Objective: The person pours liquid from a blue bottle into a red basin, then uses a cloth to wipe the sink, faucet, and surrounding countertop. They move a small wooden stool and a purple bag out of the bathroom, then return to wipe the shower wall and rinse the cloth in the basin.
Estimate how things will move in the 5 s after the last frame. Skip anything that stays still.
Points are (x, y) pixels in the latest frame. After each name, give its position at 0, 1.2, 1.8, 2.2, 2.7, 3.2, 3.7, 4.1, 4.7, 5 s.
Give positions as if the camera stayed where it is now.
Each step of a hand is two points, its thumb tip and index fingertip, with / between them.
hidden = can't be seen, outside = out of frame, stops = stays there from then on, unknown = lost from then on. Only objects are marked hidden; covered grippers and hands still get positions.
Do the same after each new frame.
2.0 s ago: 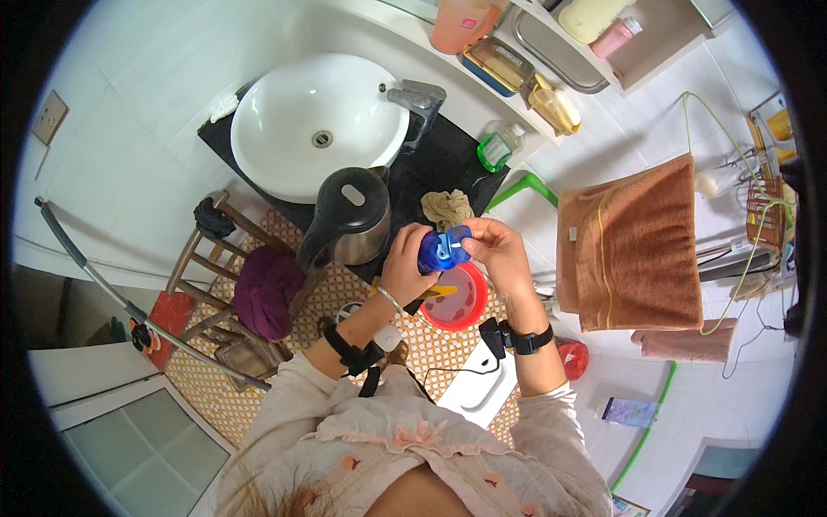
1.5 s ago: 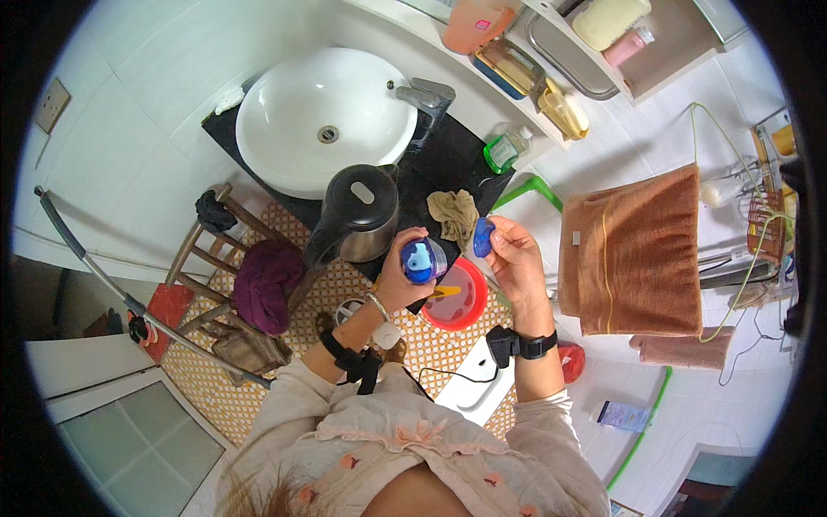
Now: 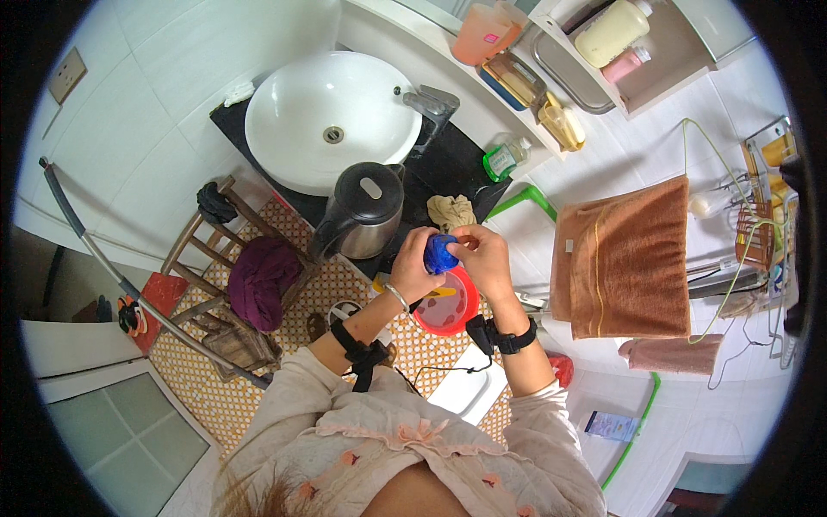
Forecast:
blue shampoo bottle: (438, 256) (437, 261) (443, 257) (447, 257) (450, 255) (440, 250) (474, 258) (502, 192) (648, 63) (657, 56)
blue bottle cap: (442, 249) (439, 257) (446, 252) (449, 253) (450, 252) (443, 249) (447, 229) (452, 134) outside (657, 12)
left hand: (442, 274)/(434, 231) (440, 277)/(435, 237) (445, 272)/(442, 234) (449, 272)/(447, 233) (448, 268)/(446, 233) (443, 268)/(436, 227) (457, 271)/(478, 224) (482, 180)/(474, 134) (643, 41)/(628, 13) (666, 46)/(656, 23)
right hand: (454, 249)/(456, 237) (444, 259)/(438, 242) (456, 253)/(445, 236) (460, 254)/(451, 237) (455, 250)/(449, 234) (486, 219)/(473, 220) (512, 245)/(507, 247) (495, 266)/(524, 225) (512, 323)/(527, 299) (525, 370)/(542, 357)

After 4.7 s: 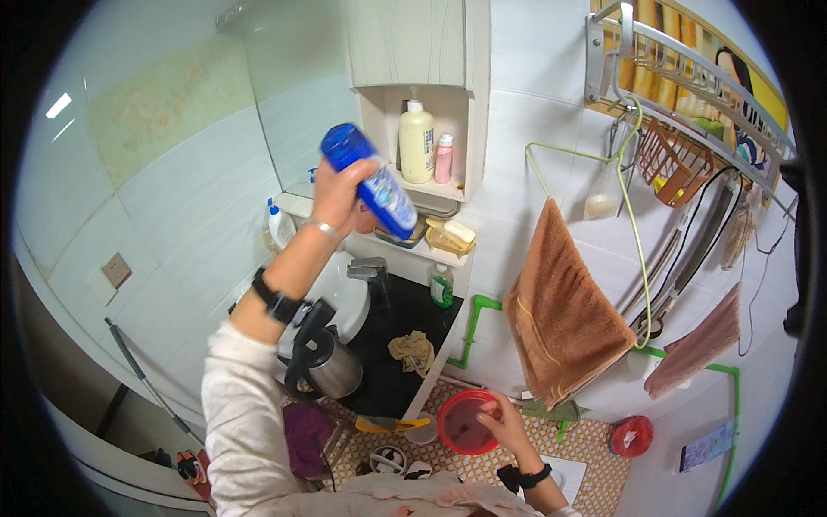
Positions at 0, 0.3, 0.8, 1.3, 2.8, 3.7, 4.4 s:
blue shampoo bottle: (371, 182) (435, 140) (452, 141) (460, 166) (460, 166) hidden hidden
blue bottle cap: (342, 141) (417, 103) (449, 97) hidden hidden hidden hidden
beige cleaning cloth: (411, 352) (411, 352) (411, 352) (411, 352) (392, 294) (381, 296) (398, 297)
left hand: (372, 164)/(363, 150) (441, 122)/(428, 110) (453, 165)/(442, 145) (385, 245)/(389, 211) (307, 397)/(300, 389) stops
right hand: (478, 418)/(490, 393) (535, 457)/(550, 439) (546, 461)/(560, 446) (463, 401)/(464, 379) (393, 280)/(391, 274) (383, 308)/(382, 300) (402, 264)/(392, 273)

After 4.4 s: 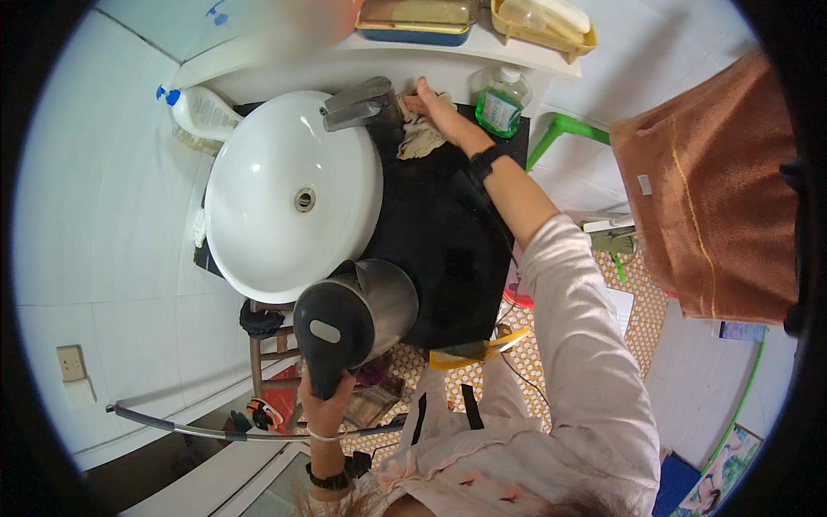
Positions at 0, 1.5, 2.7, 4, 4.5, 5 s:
beige cleaning cloth: (421, 131) (430, 164) (415, 145) (427, 185) (435, 143) (473, 212)
right hand: (416, 76)/(398, 94) (389, 162)/(383, 150) (344, 114)/(354, 123) (411, 182)/(393, 165) (391, 140)/(394, 127) (452, 244)/(418, 228)

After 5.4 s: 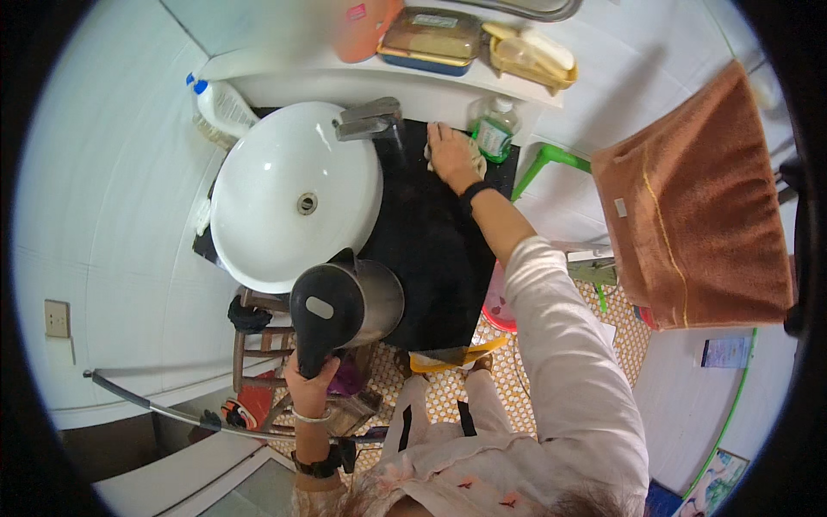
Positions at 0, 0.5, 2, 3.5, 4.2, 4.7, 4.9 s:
steel electric kettle: (345, 305) (346, 305) (343, 304) (315, 325) (288, 384) (285, 404) (282, 394)
beige cleaning cloth: (457, 155) (455, 226) (452, 273) (431, 237) (428, 261) stops
yellow scrub brush: (454, 358) (454, 358) (454, 358) (454, 358) (445, 353) (307, 402) (274, 462)
left hand: (336, 359)/(322, 348) (337, 358)/(324, 347) (327, 352)/(313, 346) (295, 384)/(278, 374) (278, 429)/(269, 431) (268, 449)/(280, 441) (264, 476)/(265, 441)
right hand: (433, 146)/(433, 125) (434, 249)/(417, 238) (431, 278)/(419, 262) (423, 261)/(421, 235) (484, 349)/(476, 335) (375, 432)/(364, 415) (320, 471)/(319, 460)

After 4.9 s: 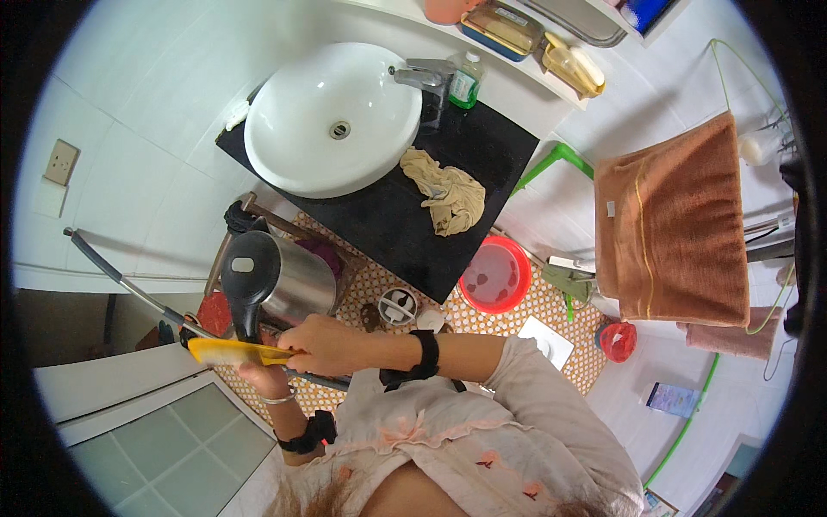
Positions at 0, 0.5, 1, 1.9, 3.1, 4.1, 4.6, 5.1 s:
steel electric kettle: (275, 278) (266, 294) (251, 288) (238, 305) (205, 300) (211, 300) (208, 307) (204, 322)
beige cleaning cloth: (446, 193) (435, 186) (383, 233) (433, 146) (348, 193) (390, 141) (293, 177) (241, 146)
yellow scrub brush: (240, 352) (239, 362) (220, 353) (214, 366) (164, 360) (169, 366) (186, 374) (192, 385)
left hand: (229, 360)/(239, 327) (217, 348)/(230, 338) (196, 336)/(211, 326) (189, 351)/(204, 345) (144, 340)/(157, 333) (143, 351)/(165, 339) (158, 361)/(174, 360) (166, 372)/(181, 367)
right hand: (291, 365)/(291, 355) (437, 209)/(435, 182) (391, 266)/(385, 244) (418, 167)/(427, 145) (314, 206)/(347, 195) (379, 151)/(382, 149) (284, 195)/(280, 173) (248, 168)/(242, 155)

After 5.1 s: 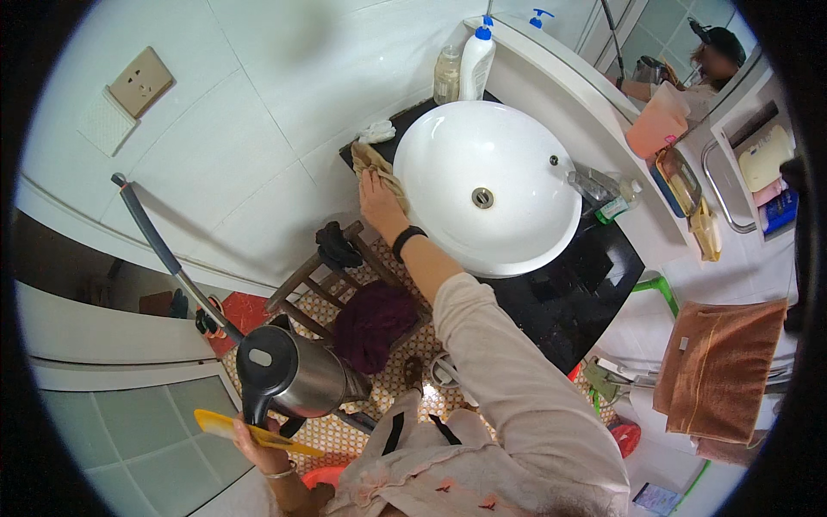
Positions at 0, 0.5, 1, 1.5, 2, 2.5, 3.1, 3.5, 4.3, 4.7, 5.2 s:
steel electric kettle: (291, 374) (294, 373) (332, 393) (342, 360) (303, 292) (303, 268) (295, 264) (306, 258) (324, 239) (311, 257) (315, 249)
beige cleaning cloth: (375, 172) (415, 258) (525, 390) (561, 290) (463, 301) (404, 239) (532, 190) (502, 194) (490, 232) (490, 232) (529, 203)
yellow scrub brush: (253, 434) (254, 440) (280, 455) (285, 422) (249, 351) (237, 317) (236, 309) (246, 301) (259, 276) (248, 297) (251, 285)
left hand: (229, 421)/(247, 415) (228, 427)/(249, 423) (252, 443)/(271, 433) (258, 404)/(271, 385) (223, 325)/(243, 316) (214, 291)/(241, 285) (218, 287)/(240, 286) (231, 276)/(250, 278) (249, 260)/(258, 254) (247, 277)/(249, 267) (236, 259)/(254, 261)
right hand: (368, 196)/(365, 178) (410, 274)/(411, 255) (536, 395)/(532, 385) (550, 294)/(564, 274) (449, 303)/(459, 283) (412, 239)/(411, 216) (533, 203)/(535, 192) (506, 210)/(505, 205) (588, 179)/(591, 178) (576, 175)/(574, 160) (528, 225)/(523, 219)

